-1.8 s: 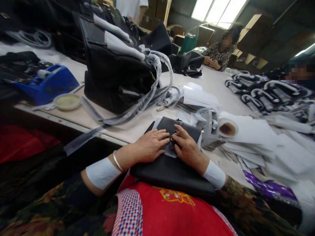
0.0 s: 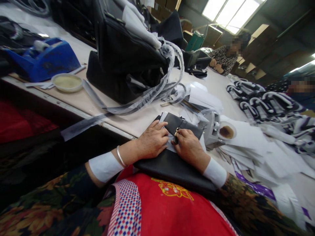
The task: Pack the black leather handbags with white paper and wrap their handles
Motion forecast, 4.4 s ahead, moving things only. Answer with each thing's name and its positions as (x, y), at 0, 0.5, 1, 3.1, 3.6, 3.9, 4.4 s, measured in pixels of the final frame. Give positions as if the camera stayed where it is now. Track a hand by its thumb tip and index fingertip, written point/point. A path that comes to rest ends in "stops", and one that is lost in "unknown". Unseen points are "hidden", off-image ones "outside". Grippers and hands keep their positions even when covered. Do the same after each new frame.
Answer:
right hand: (174, 141)/(172, 137) (181, 132)/(178, 136) (177, 136)/(173, 136) (177, 138)/(173, 138) (175, 137)/(172, 138) (176, 150)/(172, 135) (177, 160)/(176, 139)

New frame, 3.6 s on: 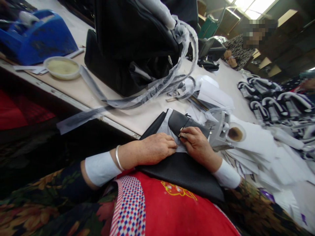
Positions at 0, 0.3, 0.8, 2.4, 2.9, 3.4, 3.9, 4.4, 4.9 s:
black leather handbag with buckle flap: (178, 159) (179, 159) (183, 159) (256, 67) (245, 94) (168, 134) (174, 155) stops
thin white paper sheet: (178, 144) (175, 141) (178, 142) (283, 44) (254, 72) (164, 130) (175, 144) (174, 135) (173, 140)
left hand: (172, 154)/(177, 155) (170, 133)/(171, 128) (180, 135)/(172, 139) (280, 33)/(260, 31) (237, 64)/(216, 65) (158, 139)/(162, 131) (172, 145)/(170, 137) (184, 173)/(187, 158) (169, 155)/(170, 146)
right hand: (182, 138)/(177, 138) (182, 153)/(178, 136) (182, 164)/(182, 141) unknown

